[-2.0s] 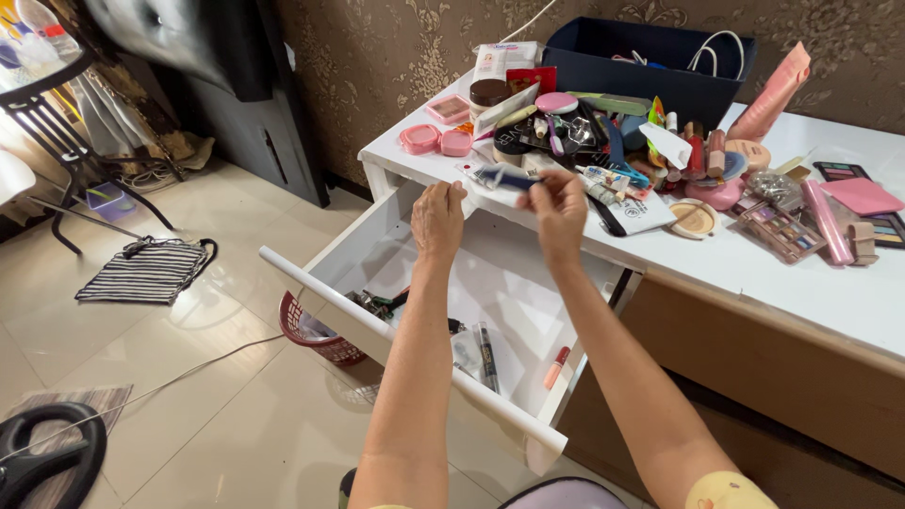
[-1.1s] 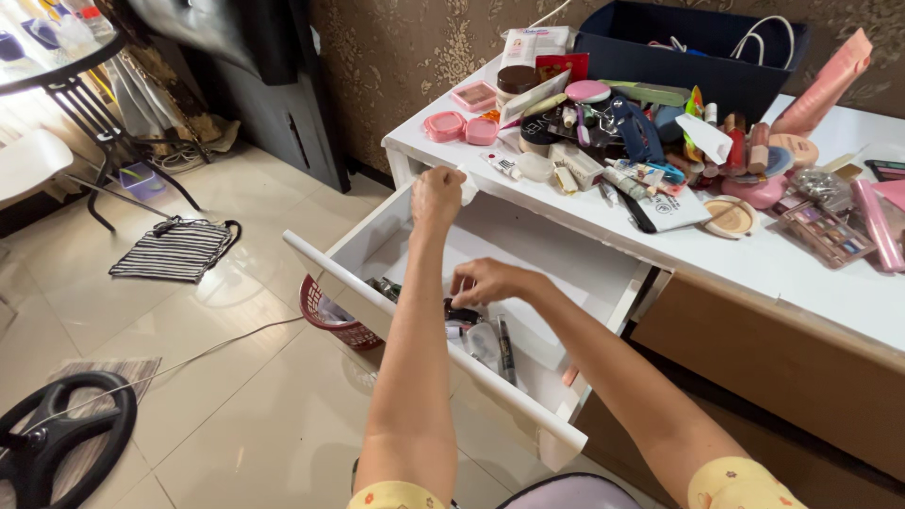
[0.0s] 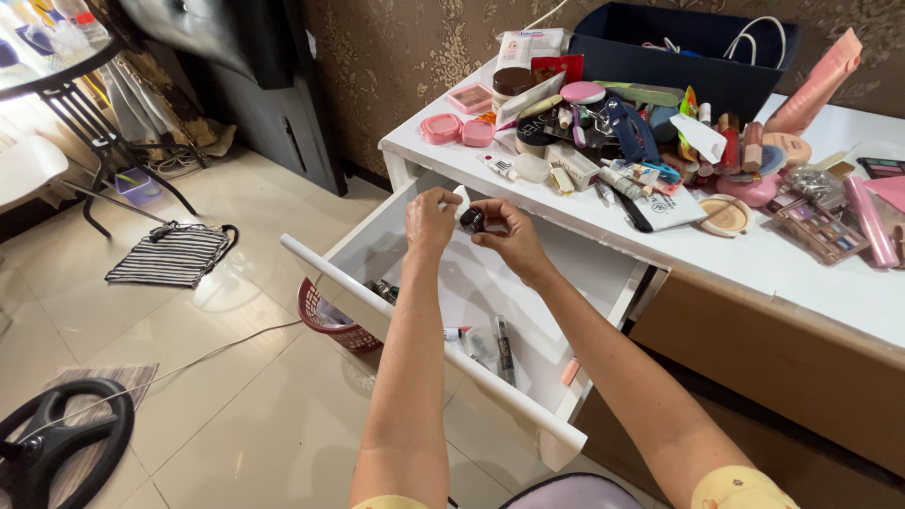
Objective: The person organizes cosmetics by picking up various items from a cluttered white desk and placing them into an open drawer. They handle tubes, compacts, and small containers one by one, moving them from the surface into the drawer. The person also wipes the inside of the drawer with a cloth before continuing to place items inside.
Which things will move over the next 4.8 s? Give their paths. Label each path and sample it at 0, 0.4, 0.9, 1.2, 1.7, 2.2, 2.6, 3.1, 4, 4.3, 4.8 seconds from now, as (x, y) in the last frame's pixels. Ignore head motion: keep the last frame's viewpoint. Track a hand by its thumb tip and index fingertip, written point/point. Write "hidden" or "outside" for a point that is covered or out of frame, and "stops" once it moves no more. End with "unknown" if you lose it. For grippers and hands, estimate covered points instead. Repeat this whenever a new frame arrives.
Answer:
crumpled white tissue: (461, 198) (483, 183) (640, 120) (727, 117) (808, 168) (783, 151) (673, 160) (496, 185) (424, 211) (421, 212) (418, 217)
small round dark bottle: (472, 219) (505, 185) (666, 135) (761, 135) (858, 181) (864, 182) (877, 193) (877, 193) hidden hidden hidden
left hand: (453, 204)/(457, 199) (486, 183)/(498, 170) (633, 149)/(639, 126) (717, 154)/(731, 124) (793, 194)/(815, 158) (765, 173)/(782, 146) (662, 161)/(667, 153) (482, 188)/(491, 180) (412, 221)/(420, 212) (409, 222)/(417, 214) (406, 226)/(414, 217)
right hand: (473, 239)/(474, 210) (506, 206)/(512, 173) (653, 157)/(671, 128) (745, 156)/(769, 130) (842, 193)/(873, 176) (846, 176)/(856, 165) (714, 166)/(717, 163) (514, 226)/(507, 221) (430, 294)/(415, 282) (431, 297)/(426, 287) (442, 287)/(439, 278)

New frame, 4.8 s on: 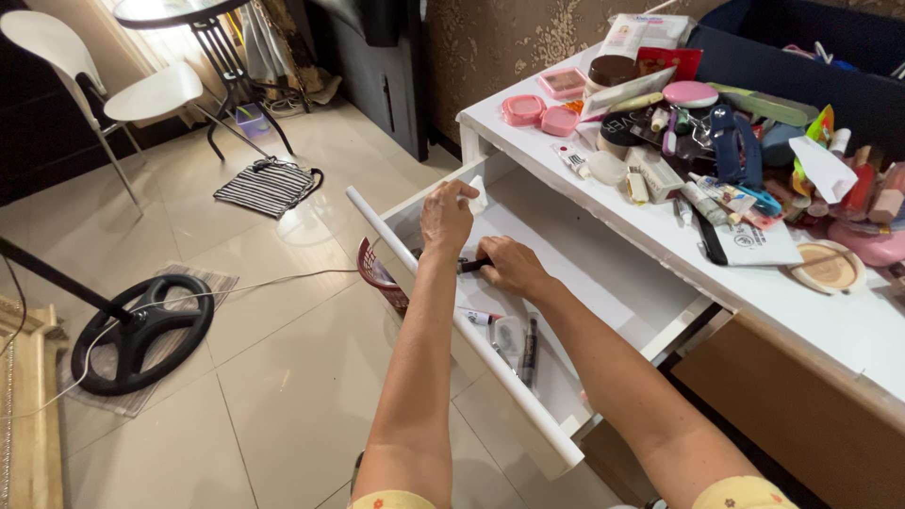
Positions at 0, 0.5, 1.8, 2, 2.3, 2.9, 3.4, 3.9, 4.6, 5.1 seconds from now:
crumpled white tissue: (477, 195) (478, 202) (452, 189) (455, 189) (467, 173) (467, 174) (430, 206) (429, 206) (453, 185) (480, 168)
black lipstick tube: (472, 264) (482, 262) (485, 245) (484, 235) (499, 182) (546, 155) (594, 128) stops
dark green tube: (456, 265) (456, 265) (456, 265) (456, 265) (456, 265) (456, 265) (456, 265) (452, 258) (501, 151) hidden
left hand: (463, 202)/(473, 195) (462, 210)/(476, 205) (441, 205)/(452, 192) (444, 203)/(453, 189) (459, 180)/(464, 165) (455, 182)/(461, 167) (418, 217)/(426, 203) (418, 218)/(425, 204) (439, 193)/(451, 175) (459, 183)/(476, 157)
right hand: (486, 270)/(484, 260) (493, 270)/(486, 260) (488, 252)/(489, 244) (485, 243)/(484, 236) (492, 191)/(494, 184) (542, 135)/(535, 129) (453, 250)/(449, 249) (451, 269)/(453, 258) (500, 161)/(500, 144) (569, 117)/(570, 98)

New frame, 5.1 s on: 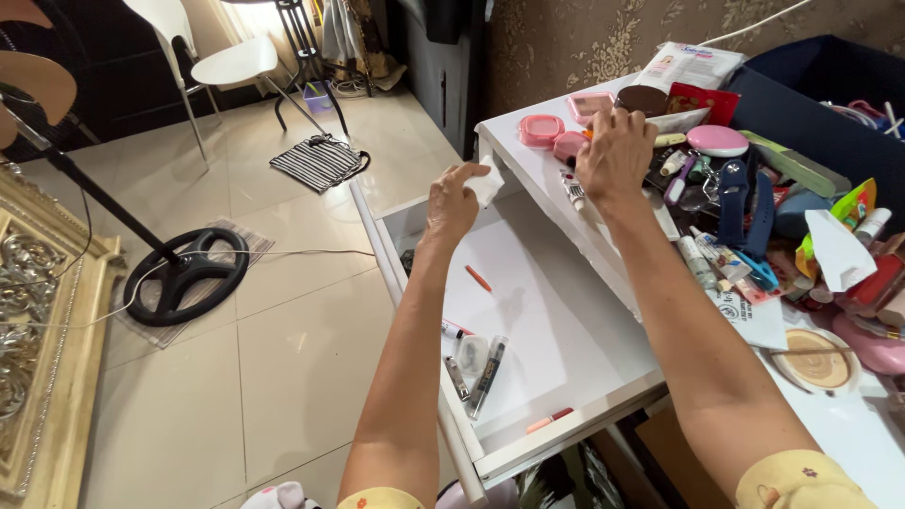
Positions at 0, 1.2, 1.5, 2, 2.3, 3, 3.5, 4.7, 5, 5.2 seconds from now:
crumpled white tissue: (486, 182) (432, 212) hidden hidden hidden hidden hidden (458, 216) (464, 227) (465, 227)
bunch of metal keys: (407, 260) (424, 272) (438, 255) (448, 218) (456, 203) (487, 178) (566, 133) (675, 151) stops
left hand: (462, 193)/(485, 171) (421, 208)/(426, 209) (423, 223)/(428, 212) (462, 236)/(445, 219) (456, 207)/(442, 208) (483, 156)/(472, 154) (555, 108)/(542, 100) (467, 224)/(468, 217) (469, 235)/(473, 228) (469, 235)/(475, 228)
right hand: (588, 145)/(592, 126) (431, 282)/(426, 268) (448, 252)/(446, 245) (463, 194)/(452, 188) (486, 178)/(478, 175) (483, 196)/(490, 173) (564, 124)/(568, 128) (486, 262)/(490, 255) (483, 280)/(490, 273) (485, 276)/(489, 273)

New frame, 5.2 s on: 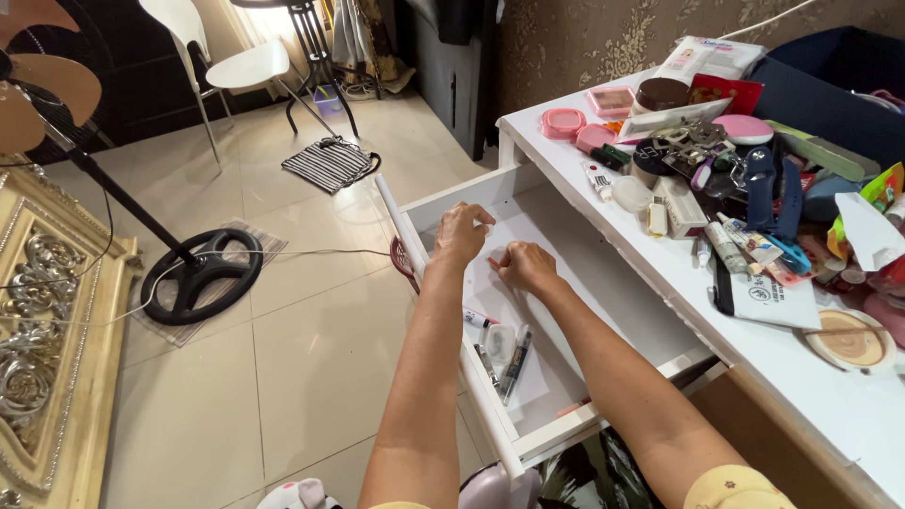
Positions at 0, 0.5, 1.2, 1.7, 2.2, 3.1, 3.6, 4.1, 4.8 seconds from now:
crumpled white tissue: (481, 222) (503, 183) (499, 190) (473, 198) (473, 212) (467, 208) (481, 198) (548, 168) (538, 177)
short orange pencil: (495, 263) (539, 160) (575, 149) stops
white tube and pink pencil: (477, 318) (477, 318) (477, 318) (477, 318) (467, 305) (487, 268) (516, 201) (648, 118) (643, 126)
left hand: (485, 230)/(490, 223) (504, 182)/(509, 172) (493, 191)/(501, 184) (475, 199)/(483, 195) (471, 214)/(481, 209) (465, 212)/(474, 204) (481, 203)/(488, 194) (551, 175)/(558, 154) (540, 189)/(541, 168)
right hand: (500, 271)/(504, 268) (545, 171)/(549, 167) (577, 142)/(583, 136) (487, 260)/(490, 250) (471, 317)/(477, 302) (484, 272)/(486, 268) (507, 205)/(513, 203) (636, 132)/(646, 119) (638, 131)/(639, 118)

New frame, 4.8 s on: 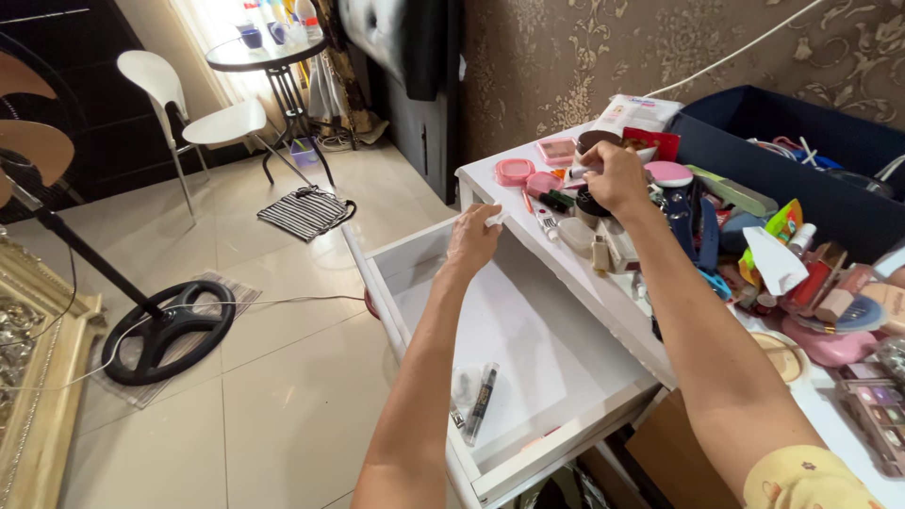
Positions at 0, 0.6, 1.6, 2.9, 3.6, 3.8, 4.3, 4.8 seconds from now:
crumpled white tissue: (496, 218) (471, 229) (447, 263) (449, 258) (454, 245) (451, 245) stops
white tube and pink pencil: (585, 170) (616, 186) stops
small clear plastic case: (465, 387) (465, 387) (464, 376) (545, 166) (553, 180) stops
left hand: (498, 228)/(499, 209) (465, 228)/(468, 219) (441, 263)/(449, 257) (441, 262)/(448, 253) (449, 251)/(456, 242) (443, 252)/(451, 241) stops
right hand: (584, 173)/(584, 162) (554, 175)/(547, 169) (480, 391)/(469, 356) (551, 171)/(558, 152) (565, 177)/(576, 158) (564, 179)/(572, 157) (483, 291)/(489, 292) (488, 385)/(512, 376)

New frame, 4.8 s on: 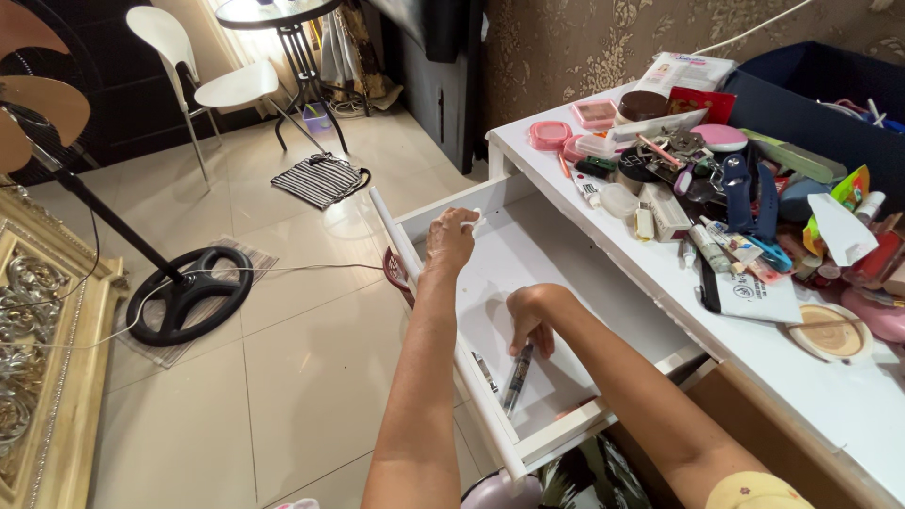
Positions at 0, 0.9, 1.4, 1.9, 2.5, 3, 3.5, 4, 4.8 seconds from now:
crumpled white tissue: (475, 221) (462, 226) (458, 219) (465, 203) (515, 191) (550, 183) (528, 189) (484, 207) (474, 220)
black cosmetic pen with clear cap: (518, 375) (493, 232) (491, 220) (491, 218) (625, 126) (638, 134) stops
left hand: (467, 227)/(476, 217) (451, 234)/(460, 222) (458, 215)/(456, 221) (464, 216)/(466, 200) (506, 203)/(514, 186) (548, 194)/(556, 171) (525, 201)/(531, 182) (475, 216)/(485, 204) (467, 227)/(476, 217)
right hand: (515, 355)/(539, 347) (525, 224)/(526, 225) (524, 223)/(524, 220) (508, 247)/(514, 232) (596, 147)/(606, 143) (613, 148)/(634, 123) (605, 154)/(614, 134) (498, 272)/(494, 270) (483, 345)/(483, 347)

